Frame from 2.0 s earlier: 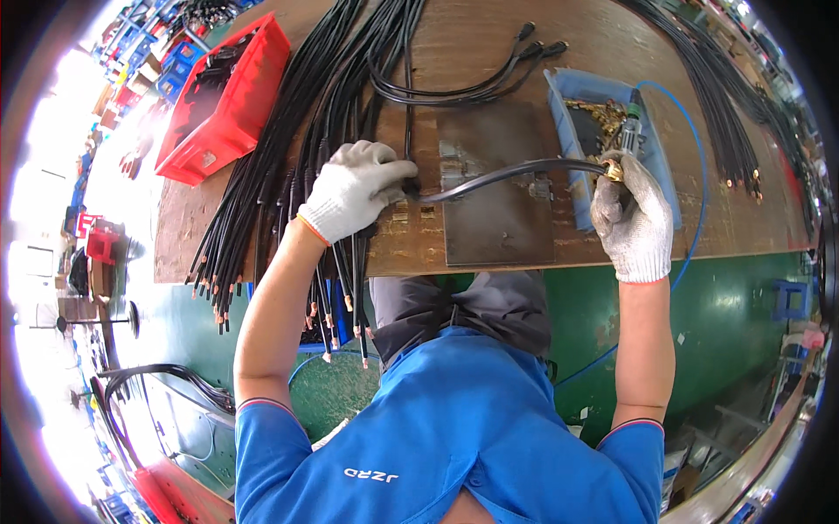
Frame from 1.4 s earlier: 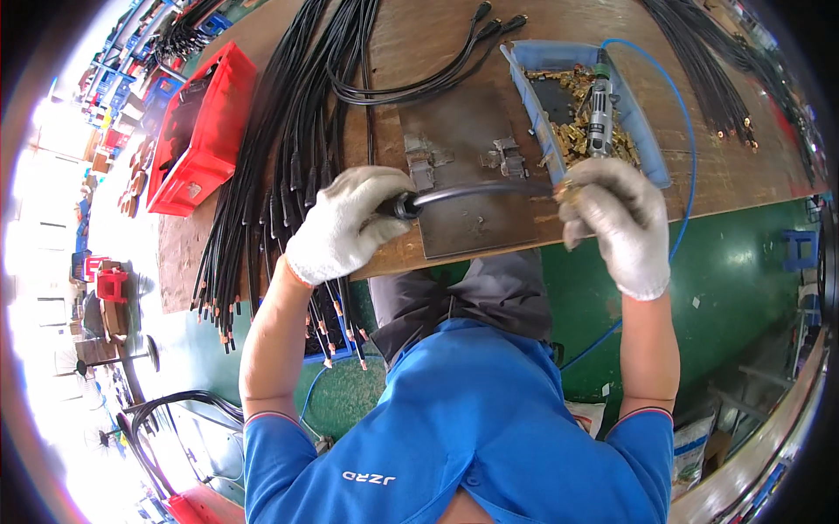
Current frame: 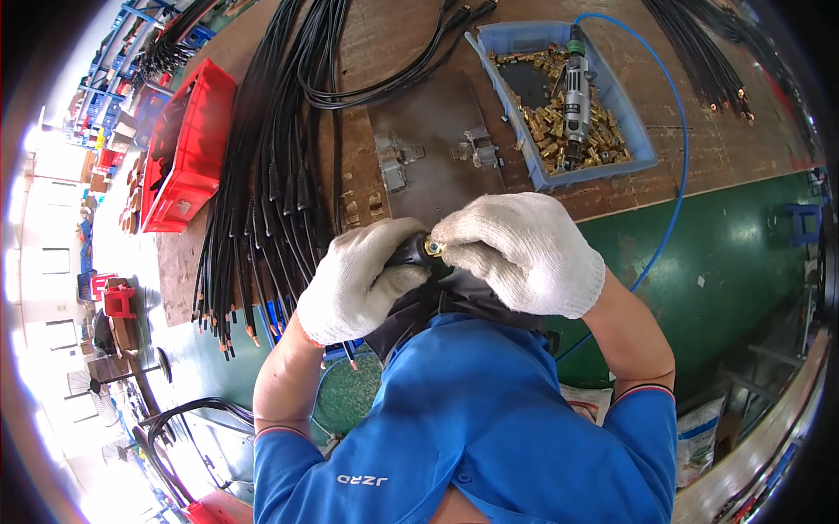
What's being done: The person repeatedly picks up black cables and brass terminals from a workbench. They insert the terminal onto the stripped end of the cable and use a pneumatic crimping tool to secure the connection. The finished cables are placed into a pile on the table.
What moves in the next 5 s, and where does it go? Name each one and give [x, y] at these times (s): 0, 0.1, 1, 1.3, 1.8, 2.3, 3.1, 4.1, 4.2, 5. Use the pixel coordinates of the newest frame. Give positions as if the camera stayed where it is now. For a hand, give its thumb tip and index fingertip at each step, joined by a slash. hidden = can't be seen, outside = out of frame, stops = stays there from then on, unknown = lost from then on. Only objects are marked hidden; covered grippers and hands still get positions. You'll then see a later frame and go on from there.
black cable with brass terminal: [412, 250] [418, 248] [288, 138] [303, 97] [308, 119] [309, 75] [295, 136] [394, 94] [405, 110] [413, 98]
left hand: [428, 278]/[420, 231] [430, 273]/[421, 226] [282, 82]/[358, 62] [368, 55]/[389, 82] [383, 95]/[397, 92] [379, 76]/[394, 72] [332, 77]/[363, 95] [321, 155]/[395, 153] [283, 175]/[355, 161] [303, 236]/[305, 228]
right hand: [450, 257]/[446, 240] [452, 259]/[449, 237] [396, 109]/[380, 119] [404, 51]/[398, 64] [367, 83]/[362, 101] [373, 60]/[361, 72] [408, 61]/[407, 71] [457, 4]/[450, 12] outside/[429, 4] [332, 310]/[354, 300]

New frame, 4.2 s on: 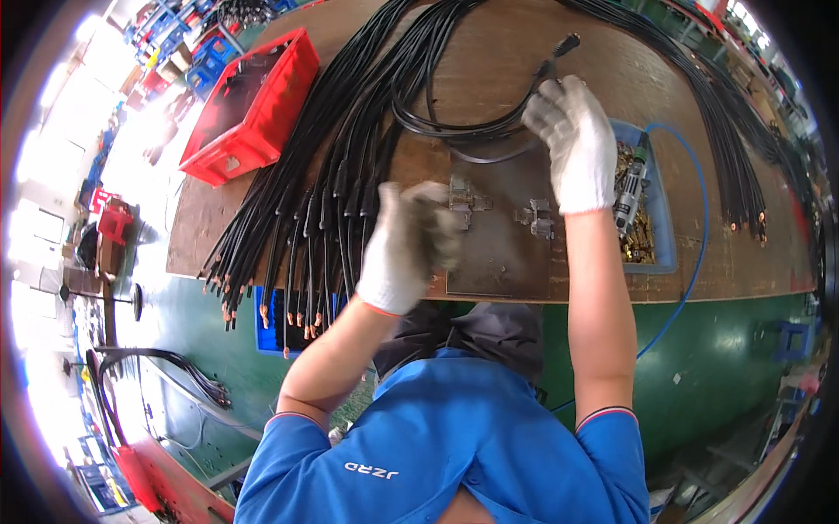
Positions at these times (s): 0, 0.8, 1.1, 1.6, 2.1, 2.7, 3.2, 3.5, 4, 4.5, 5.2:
black cable: hidden [360, 273] [375, 285] [406, 256] [410, 246] [380, 233] [362, 236] stops
brass terminal: hidden hidden hidden hidden hidden hidden hidden [613, 183] [497, 227] [489, 229] [486, 235]
left hand: [377, 181]/[444, 195] [362, 242]/[365, 234] [392, 270]/[392, 262] [390, 264]/[398, 246] [421, 260]/[432, 247] [413, 241]/[420, 229] [436, 256]/[458, 235] [438, 257]/[464, 237] [436, 247]/[464, 222] [439, 242]/[469, 215] [441, 250]/[468, 227]
right hand: [571, 84]/[556, 85] [356, 317]/[377, 313] [380, 307]/[391, 298] [446, 277]/[461, 267] [444, 263]/[454, 255] [593, 176]/[592, 176] [596, 197]/[590, 176] [605, 191]/[603, 175] [517, 218]/[503, 210] [507, 216]/[489, 214] [499, 220]/[490, 221]

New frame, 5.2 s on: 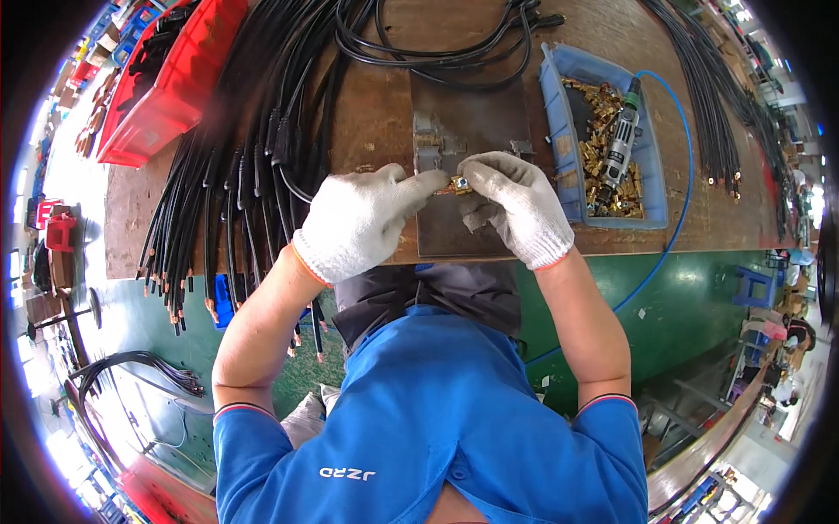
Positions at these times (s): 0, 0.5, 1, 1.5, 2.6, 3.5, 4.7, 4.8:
black cable: [308, 199] [307, 197] [303, 191] [311, 180] [311, 179] [306, 181] [283, 183] [284, 184]
brass terminal: [460, 185] [443, 181] [425, 157] [423, 140] [435, 141] [436, 143] [421, 140] [428, 154]
silver and green pneumatic tool: [621, 143] [621, 143] [621, 143] [621, 143] [683, 132] [467, 56] [624, 62] [652, 85]
left hand: [406, 207]/[438, 177] [414, 195]/[423, 175] [407, 168]/[410, 154] [409, 150]/[412, 138] [412, 146]/[413, 138] [413, 148]/[415, 138] [396, 151]/[397, 137] [402, 167]/[404, 152]
right hand: [476, 167]/[462, 167] [458, 162]/[448, 166] [437, 152]/[436, 152] [432, 135]/[435, 122] [703, 109]/[691, 97] [440, 86]/[428, 53] [651, 17]/[636, 6] [665, 42]/[650, 45]

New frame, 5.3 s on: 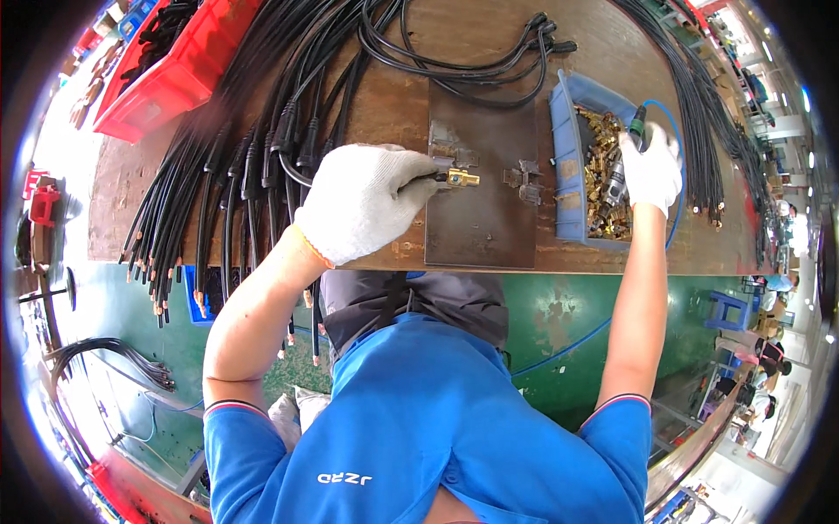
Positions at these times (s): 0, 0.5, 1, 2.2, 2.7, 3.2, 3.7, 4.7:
black cable: [305, 182] [321, 179] [317, 178] [423, 143] [444, 194] [444, 212] [437, 201] [377, 38]
brass terminal: [461, 178] [477, 179] [474, 186] [554, 157] [514, 215] [491, 221] [470, 203] hidden
left hand: [430, 186]/[429, 170] [444, 193]/[450, 170] [437, 198]/[446, 174] [343, 142]/[360, 105] [420, 220]/[439, 174] [449, 236]/[466, 190] [421, 225]/[458, 168] [471, 56]/[470, 80]
right hand: [631, 132]/[655, 131] [485, 178]/[470, 169] [484, 182]/[469, 170] [570, 157]/[550, 142] [516, 233]/[520, 201] [503, 235]/[505, 218] [484, 210]/[479, 194] [480, 42]/[432, 60]

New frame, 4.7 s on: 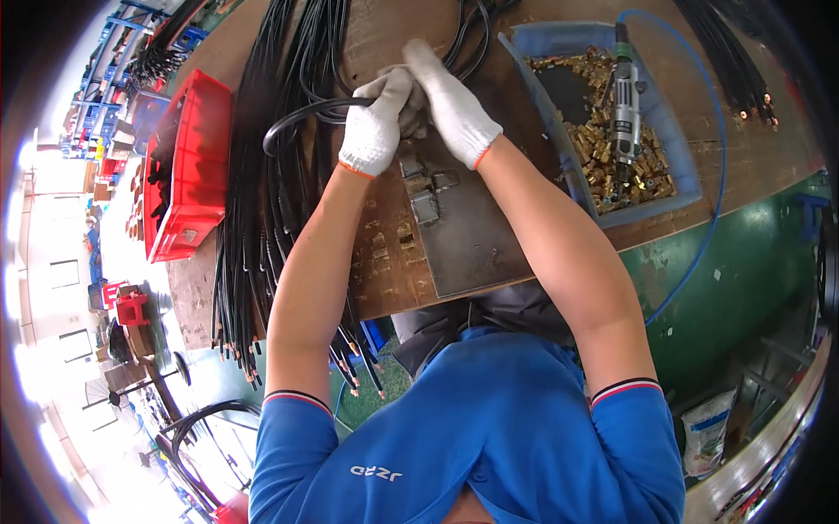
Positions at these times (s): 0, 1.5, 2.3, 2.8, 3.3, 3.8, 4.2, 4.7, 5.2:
black cable: [321, 105] [339, 217] [411, 110] [411, 110] [411, 110] [411, 110] hidden hidden hidden
black cable: hidden hidden [342, 315] [343, 306] [374, 276] [356, 279] [317, 287] [312, 281] [305, 286]
brass terminal: hidden hidden hidden hidden hidden hidden hidden [599, 115] [455, 211]
left hand: [405, 77]/[418, 100] [336, 206]/[424, 193] [304, 293]/[315, 274] [363, 300]/[359, 285] [342, 289]/[339, 268] [409, 273]/[419, 247] [404, 256]/[413, 223] [403, 254]/[417, 223] [394, 253]/[404, 216]
right hand: [399, 61]/[373, 101] [447, 186]/[446, 160] [354, 339]/[371, 341] [367, 319]/[370, 305] [439, 275]/[453, 259] [452, 260]/[457, 251] [602, 150]/[599, 141] [593, 121]/[593, 98] [477, 198]/[459, 190]

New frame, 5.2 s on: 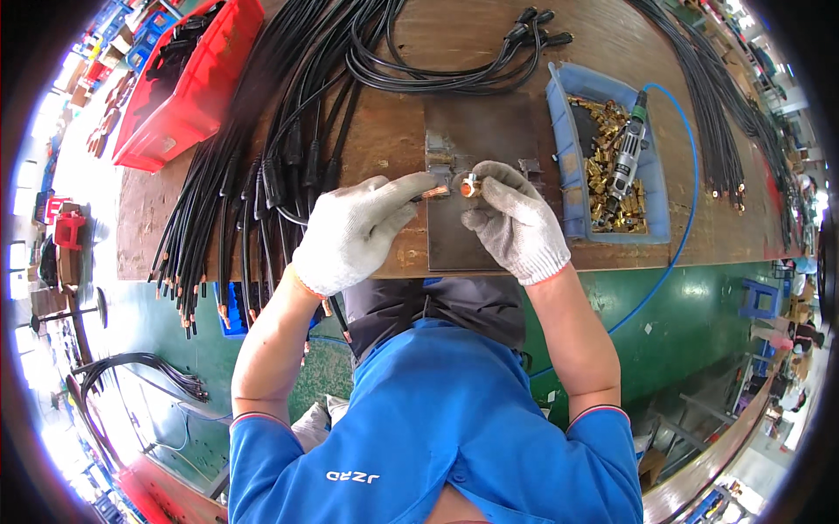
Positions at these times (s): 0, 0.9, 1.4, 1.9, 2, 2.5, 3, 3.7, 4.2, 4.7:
black cable: [299, 220] [304, 222] [312, 216] [316, 213] [317, 213] [316, 205] [328, 194] [336, 194] [323, 190] [310, 194]
brass terminal: [472, 187] [460, 197] [446, 191] [449, 188] [448, 186] [439, 169] [441, 158] [454, 160] [447, 157] [441, 160]
silver and green pneumatic tool: [628, 155] [628, 155] [628, 155] [628, 155] [628, 155] [628, 155] [628, 155] [630, 133] [637, 145] [628, 116]
left hand: [404, 210]/[424, 178] [412, 218]/[432, 189] [418, 204]/[427, 185] [426, 199]/[428, 184] [425, 198]/[429, 181] [420, 181]/[426, 167] [419, 170]/[427, 158] [430, 165]/[429, 158] [426, 163]/[424, 155] [418, 166]/[418, 155]
right hand: [495, 181]/[482, 169] [475, 198]/[465, 182] [458, 196]/[448, 184] [461, 191]/[452, 179] [459, 191]/[450, 179] [453, 176]/[448, 162] [450, 155]/[451, 147] [595, 117]/[609, 107] [623, 146]/[651, 129] [671, 82]/[652, 60]

